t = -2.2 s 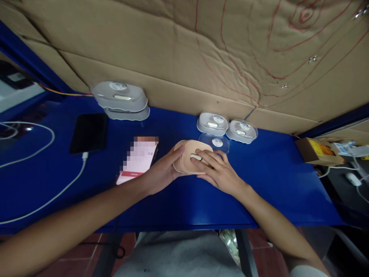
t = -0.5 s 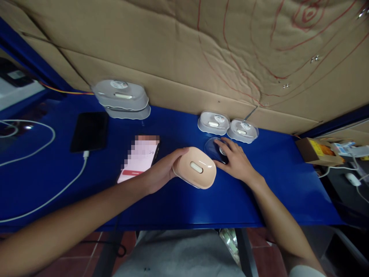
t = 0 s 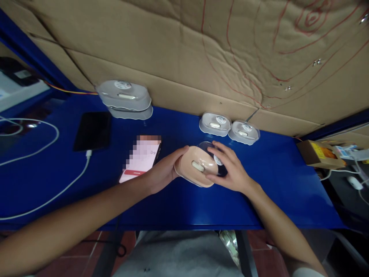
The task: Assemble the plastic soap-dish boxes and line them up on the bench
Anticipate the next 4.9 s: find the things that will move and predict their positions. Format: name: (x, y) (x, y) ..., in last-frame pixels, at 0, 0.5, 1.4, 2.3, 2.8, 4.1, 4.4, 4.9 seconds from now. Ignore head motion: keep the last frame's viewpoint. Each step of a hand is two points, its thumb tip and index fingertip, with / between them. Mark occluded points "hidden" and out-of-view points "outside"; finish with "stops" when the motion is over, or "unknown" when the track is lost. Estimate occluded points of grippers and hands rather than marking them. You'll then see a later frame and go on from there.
peach soap dish: (195, 167) (198, 167) (203, 162) (202, 159) (208, 160) (258, 155) (263, 150) (263, 149)
clear plastic lid: (211, 158) (206, 165) (210, 161) (205, 158) (210, 158) (261, 152) (266, 148) (266, 148)
left hand: (190, 148)/(200, 153) (191, 149)/(205, 156) (196, 154)/(205, 147) (194, 150)/(199, 152) (197, 162)/(196, 148) (198, 174)/(202, 171) stops
right hand: (207, 176)/(208, 147) (201, 187)/(201, 155) (202, 184)/(210, 144) (206, 179)/(213, 141) (212, 179)/(213, 146) (262, 164)/(265, 144) (265, 159)/(274, 142) (265, 159)/(273, 141)

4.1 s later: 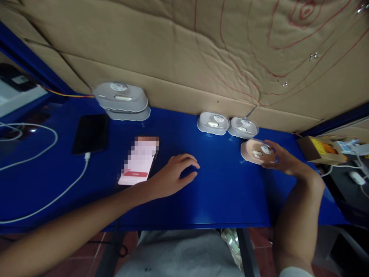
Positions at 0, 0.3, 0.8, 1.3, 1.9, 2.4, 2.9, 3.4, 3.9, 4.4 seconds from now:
peach soap dish: (257, 152) (262, 148) (262, 147) (266, 141) (240, 129) stops
clear plastic lid: (260, 150) (265, 145) (265, 145) (269, 139) (243, 127) stops
grey soap dish: (213, 124) (213, 124) (213, 124) (211, 124) (181, 118) (177, 118) (174, 120) (198, 177) (205, 175) (197, 170)
clear plastic lid: (214, 121) (214, 121) (214, 121) (212, 120) (182, 115) (178, 115) (175, 115) (198, 171) (201, 147) (203, 141)
grey soap dish: (243, 129) (243, 129) (243, 129) (240, 128) (212, 124) stops
clear plastic lid: (244, 125) (244, 125) (244, 125) (241, 125) (213, 121) stops
left hand: (197, 173)/(200, 170) (197, 174)/(201, 171) (197, 175)/(201, 172) (197, 175)/(200, 172) (196, 176)/(200, 173) (191, 162)/(197, 156) (187, 154)/(192, 143) (204, 191)/(206, 158) (196, 197)/(204, 182) (199, 184)/(202, 162)
right hand: (262, 161)/(265, 141) (265, 157)/(273, 139) (265, 156)/(272, 138) (269, 148)/(278, 135) (242, 140)/(251, 123) (189, 144)/(186, 132) (180, 131)/(177, 116) (202, 189)/(199, 171) (212, 158)/(207, 151) (201, 186)/(196, 171)

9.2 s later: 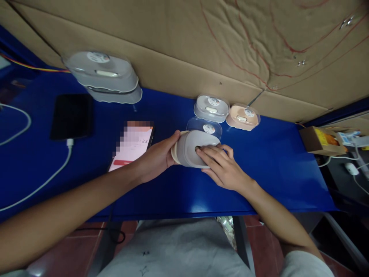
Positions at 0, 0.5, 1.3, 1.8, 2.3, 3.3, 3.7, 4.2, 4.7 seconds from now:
grey soap dish: (198, 149) (198, 149) (185, 138) (186, 141) (194, 157) (193, 152) (193, 154) stops
clear plastic lid: (205, 127) (205, 127) (208, 128) (220, 142) (206, 150) (200, 152) (201, 153) stops
left hand: (181, 130)/(196, 135) (182, 131)/(197, 135) (173, 125)/(178, 126) (173, 127)/(178, 129) (191, 140)/(199, 144) (184, 132)/(199, 139) (187, 135)/(200, 139) stops
right hand: (203, 169)/(196, 151) (202, 170)/(195, 151) (208, 159)/(208, 133) (214, 154)/(218, 133) (207, 170)/(209, 143) (201, 173)/(202, 149) (200, 175)/(204, 147) (203, 179)/(207, 143) (198, 178)/(206, 145)

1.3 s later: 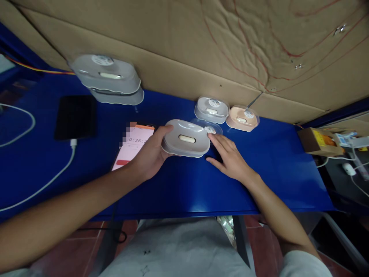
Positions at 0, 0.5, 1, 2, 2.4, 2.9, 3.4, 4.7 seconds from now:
grey soap dish: (186, 138) (188, 141) (196, 157) (194, 152) (195, 154) (196, 156) stops
clear plastic lid: (208, 129) (220, 143) (207, 150) (201, 152) (202, 153) stops
left hand: (174, 126)/(180, 127) (175, 128)/(180, 129) (192, 140)/(200, 145) (186, 132)/(199, 139) (188, 135)/(201, 139) (189, 137)/(199, 141) stops
right hand: (208, 159)/(209, 133) (214, 154)/(218, 134) (207, 170)/(210, 143) (202, 173)/(203, 149) (201, 175)/(205, 147) (203, 179)/(208, 143) (199, 178)/(207, 145) (197, 182)/(207, 145)

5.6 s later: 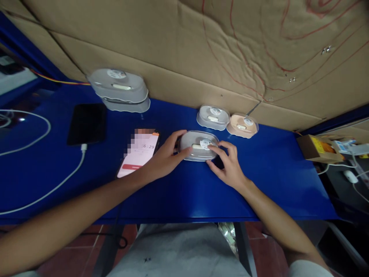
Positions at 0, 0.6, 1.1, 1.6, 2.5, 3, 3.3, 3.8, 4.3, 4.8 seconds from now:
peach soap dish: (242, 126) (242, 126) (234, 124) (231, 121) (224, 120) (197, 114) stops
clear plastic lid: (244, 124) (244, 124) (236, 121) (232, 118) (226, 118) (198, 111) stops
grey soap dish: (198, 146) (260, 150) (260, 131) (253, 127) (252, 126) (229, 121) stops
clear plastic lid: (199, 144) (262, 148) (262, 129) (256, 123) (254, 124) (231, 119) stops
grey soap dish: (213, 119) (213, 119) (204, 117) (192, 114) (202, 157) (203, 158) (201, 165) (202, 164) (205, 165) (205, 162)
clear plastic lid: (214, 115) (214, 115) (205, 113) (193, 110) (205, 154) (205, 154) (205, 158) (209, 145) (216, 140) (227, 137)
left hand: (193, 147)/(189, 132) (198, 162)/(201, 152) (198, 163)/(201, 157) (191, 153)/(195, 144) (195, 167)/(201, 147) (196, 169)/(202, 149) (198, 178)/(202, 149) (195, 178)/(199, 144) (195, 179)/(201, 149) (198, 178)/(201, 146)
right hand: (208, 162)/(208, 147) (264, 160)/(266, 148) (264, 139)/(267, 128) (203, 131)/(206, 110) (254, 131)/(258, 121) (236, 139)/(239, 123) (202, 184)/(197, 158) (214, 159)/(211, 144) (215, 164)/(213, 148) (208, 175)/(204, 164)

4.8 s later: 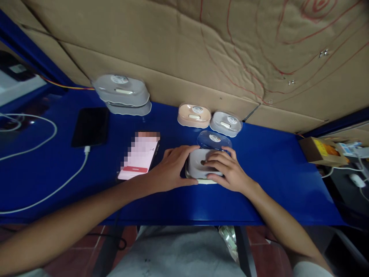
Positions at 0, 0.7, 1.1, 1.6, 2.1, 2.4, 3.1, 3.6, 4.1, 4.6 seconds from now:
grey soap dish: (204, 165) (213, 155) (210, 158) (202, 161) (198, 158) (195, 156) (198, 175) (199, 170) (199, 168) (197, 166)
clear plastic lid: (214, 140) (214, 140) (214, 140) (214, 140) (214, 140) (229, 145) (223, 153) (217, 158) (206, 165) (202, 165)
cream soap dish base: (204, 181) (195, 170) (191, 175) (187, 170) hidden hidden hidden hidden hidden hidden
left hand: (197, 181)/(201, 149) (186, 182)/(194, 155) (193, 159)/(192, 150) (190, 148)/(189, 142) (193, 151)/(198, 148) (190, 144)/(195, 145) (197, 157)/(198, 161) (197, 152)/(199, 157) (193, 150)/(200, 156) (191, 147)/(200, 153)
right hand: (207, 177)/(204, 166) (217, 163)/(217, 159) (216, 172)/(213, 162) (201, 181)/(202, 164) (199, 177)/(195, 162) (209, 168)/(208, 144) (217, 164)/(216, 143) (211, 174)/(213, 146) (201, 186)/(203, 154) (197, 187)/(201, 153)

